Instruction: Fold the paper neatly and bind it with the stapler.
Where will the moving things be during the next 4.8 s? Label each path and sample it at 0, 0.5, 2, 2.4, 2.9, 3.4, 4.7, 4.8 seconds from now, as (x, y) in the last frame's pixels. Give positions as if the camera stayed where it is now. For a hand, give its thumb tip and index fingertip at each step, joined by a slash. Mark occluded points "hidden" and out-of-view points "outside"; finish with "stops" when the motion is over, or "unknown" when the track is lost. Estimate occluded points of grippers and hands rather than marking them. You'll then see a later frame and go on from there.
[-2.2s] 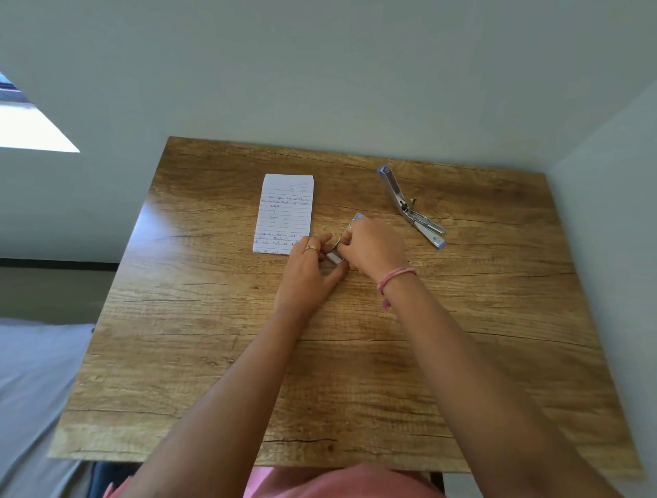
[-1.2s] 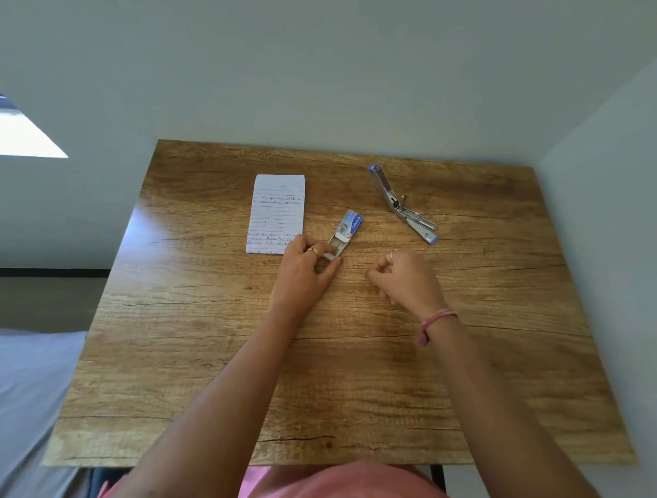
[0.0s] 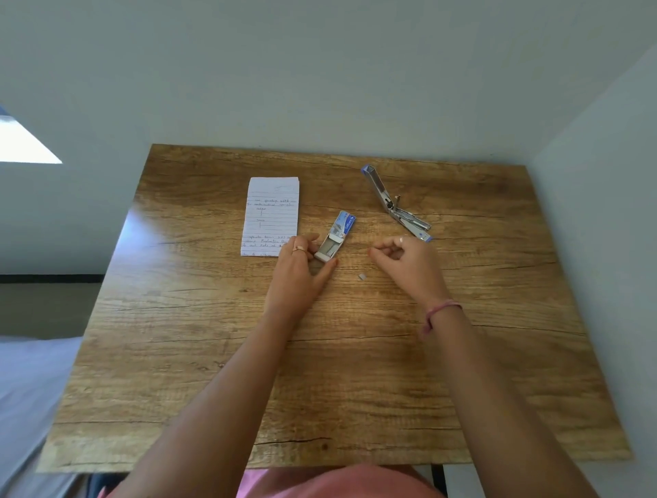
silver stapler with blue tips: (392, 208) (392, 208) (392, 208) (392, 208) (392, 208) (395, 207) (377, 226) (378, 229)
short strip of staples: (361, 276) (361, 276) (361, 276) (376, 261) hidden hidden hidden hidden
left hand: (335, 258)/(319, 237) (334, 257)/(317, 234) (337, 261)/(313, 233) (352, 245)/(336, 222) (378, 209)/(360, 173) (386, 197)/(383, 183) (366, 210)/(370, 189) (367, 213)/(370, 190)
right hand: (369, 251)/(370, 248) (352, 217)/(348, 218) (359, 280)/(360, 266) (374, 264)/(372, 255) (388, 257)/(385, 246) (403, 249)/(399, 238) (404, 240)/(404, 226) (403, 243)/(403, 228)

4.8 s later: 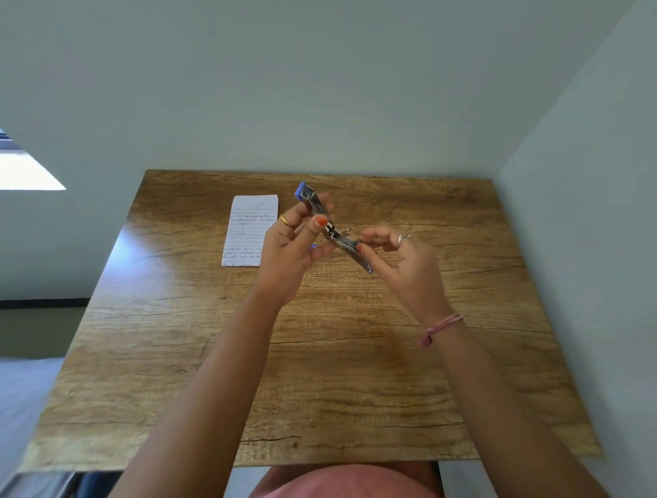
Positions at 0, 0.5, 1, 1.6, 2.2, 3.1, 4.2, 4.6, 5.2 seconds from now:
silver stapler with blue tips: (333, 231) (332, 244) (335, 253) (341, 266) (344, 260) (347, 263) (340, 251) (339, 246) (344, 243)
short strip of staples: hidden hidden (364, 266) (366, 284) (367, 278) (362, 289) hidden hidden hidden
left hand: (323, 218)/(327, 198) (322, 232)/(324, 210) (325, 241)/(328, 219) (331, 241)/(337, 220) (331, 229)/(344, 211) (333, 231)/(348, 214) (328, 217)/(343, 200) (327, 212)/(341, 196) (334, 207)/(348, 193)
right hand: (361, 245)/(361, 232) (365, 257)/(367, 242) (370, 264)/(367, 250) (368, 285)/(354, 271) (372, 284)/(366, 271) (364, 292)/(356, 283) (382, 271)/(354, 278) (393, 275)/(359, 282) (382, 281)/(361, 280)

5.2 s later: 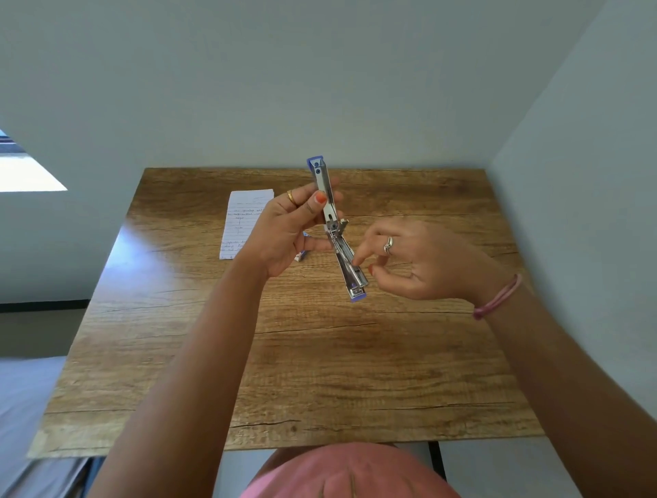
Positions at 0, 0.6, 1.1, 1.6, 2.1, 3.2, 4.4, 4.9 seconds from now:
silver stapler with blue tips: (335, 229) (331, 233) (330, 232) (331, 240) (313, 233) (310, 237) (345, 265) (343, 254)
left hand: (324, 195)/(338, 181) (323, 198)/(338, 187) (317, 206)/(327, 191) (325, 214)/(334, 195) (303, 210)/(310, 191) (311, 244)/(313, 233) (295, 253)/(287, 239) (296, 259)/(290, 243)
right hand: (372, 264)/(352, 265) (378, 267)/(355, 281) (368, 233)/(354, 242) (333, 237)/(319, 259) (340, 250)/(321, 249) (302, 245)/(318, 222) (333, 238)/(329, 243) (320, 236)/(324, 245)

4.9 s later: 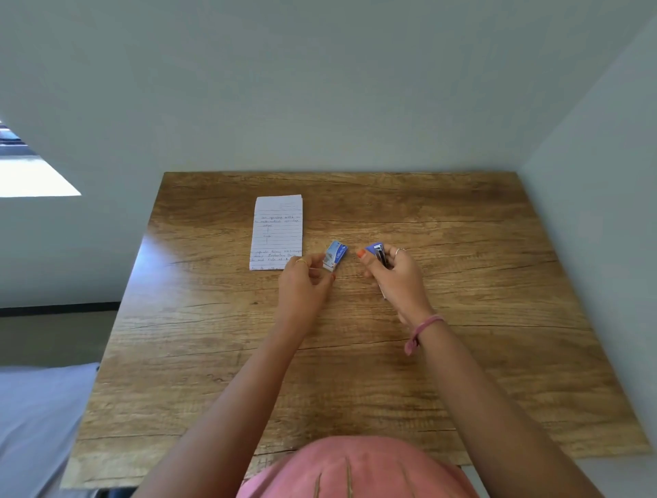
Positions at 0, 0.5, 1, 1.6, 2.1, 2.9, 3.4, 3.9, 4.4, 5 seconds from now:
lined handwritten paper: (276, 232) (276, 232) (278, 224) (378, 245) (391, 228) (403, 223) (437, 248) (435, 256) (443, 255) (430, 258)
silver stapler with blue tips: (383, 266) (380, 267) (390, 265) (421, 268) (438, 266) (426, 301) (442, 301) (431, 310) (430, 313) (415, 313)
left hand: (331, 270)/(324, 252) (278, 234)/(246, 239) (284, 238)/(273, 232) (365, 254)/(339, 218) (365, 259)/(366, 238) (379, 255)/(373, 230) (405, 272)/(407, 239) (405, 278)/(409, 245) (427, 279)/(408, 248) (422, 290)/(399, 252)
right hand: (359, 247)/(362, 256) (361, 244)/(363, 252) (385, 234)/(376, 249) (389, 248)/(389, 239) (409, 251)/(412, 241) (399, 297)/(403, 275) (440, 272)/(407, 275) (425, 288)/(403, 282) (419, 288)/(402, 281) (406, 291)/(390, 283)

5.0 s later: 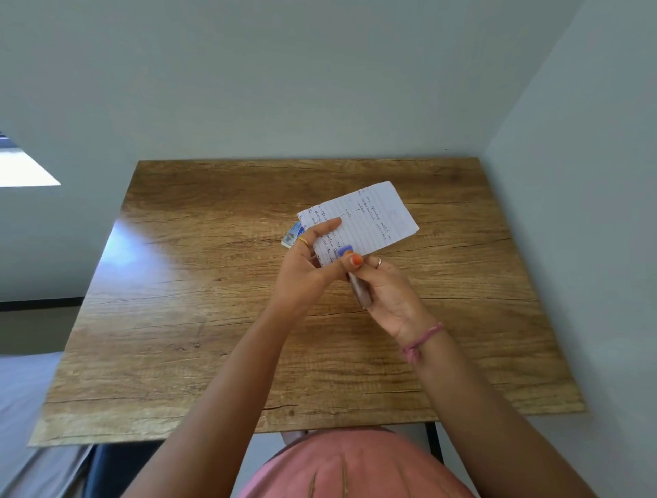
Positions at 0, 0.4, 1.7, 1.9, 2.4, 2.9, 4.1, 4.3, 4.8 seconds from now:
lined handwritten paper: (358, 223) (359, 220) (345, 200) (347, 195) (328, 190) (332, 193) (357, 227) (359, 223) (364, 229)
silver stapler with blue tips: (355, 278) (373, 263) (359, 242) (357, 238) (360, 239) (359, 275) (384, 287) stops
left hand: (358, 256)/(342, 223) (334, 239)/(341, 220) (367, 234)/(354, 215) (365, 230)/(356, 208) (324, 215)/(325, 202) (328, 219)/(323, 203) (346, 230)/(345, 214) (346, 225)/(346, 210) (339, 229)/(351, 222)
right hand: (344, 258)/(335, 253) (369, 238)/(352, 236) (350, 225)/(345, 226) (351, 223)/(343, 222) (352, 249)/(347, 229) (345, 283)/(353, 260) (383, 218)/(371, 220) (383, 235)/(374, 226) (380, 230)/(371, 214)

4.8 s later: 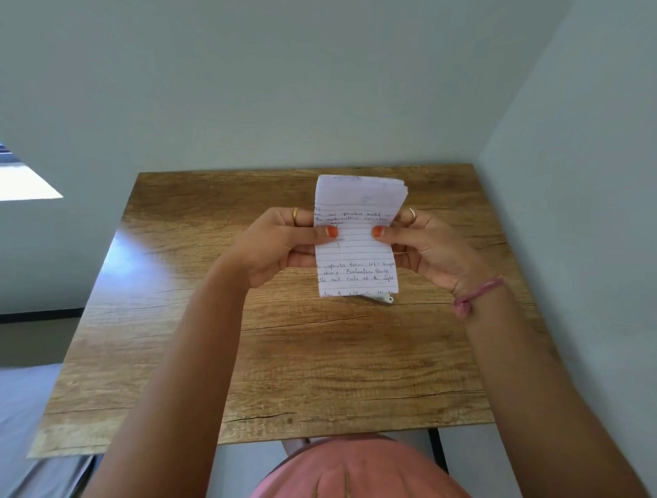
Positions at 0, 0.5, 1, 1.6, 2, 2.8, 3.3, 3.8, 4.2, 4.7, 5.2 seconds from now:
lined handwritten paper: (357, 236) (363, 250) (356, 242) (358, 248) (358, 254) (340, 246) (339, 227) (325, 229) (303, 222) (316, 219) (330, 226)
silver stapler with blue tips: (375, 298) (375, 298) (375, 298) (375, 298) (375, 298) (375, 298) (375, 298) (375, 298) (356, 282) (359, 247) (362, 234)
left hand: (333, 236)/(344, 230) (321, 236)/(346, 234) (316, 217)/(328, 209) (338, 218)/(339, 226) (343, 218)/(342, 221) (328, 206)/(326, 212) (326, 230)/(309, 221) (334, 241)/(329, 219) (315, 233)/(309, 209) (322, 236)/(326, 207) (335, 241)/(345, 214)
right hand: (373, 237)/(364, 221) (385, 225)/(381, 235) (393, 226)/(379, 240) (394, 231)/(376, 242) (346, 228)/(347, 234) (368, 231)/(365, 239) (354, 223)/(354, 220) (342, 228)/(341, 224) (349, 295)/(357, 257) (369, 245)/(349, 252) (365, 226)/(349, 243)

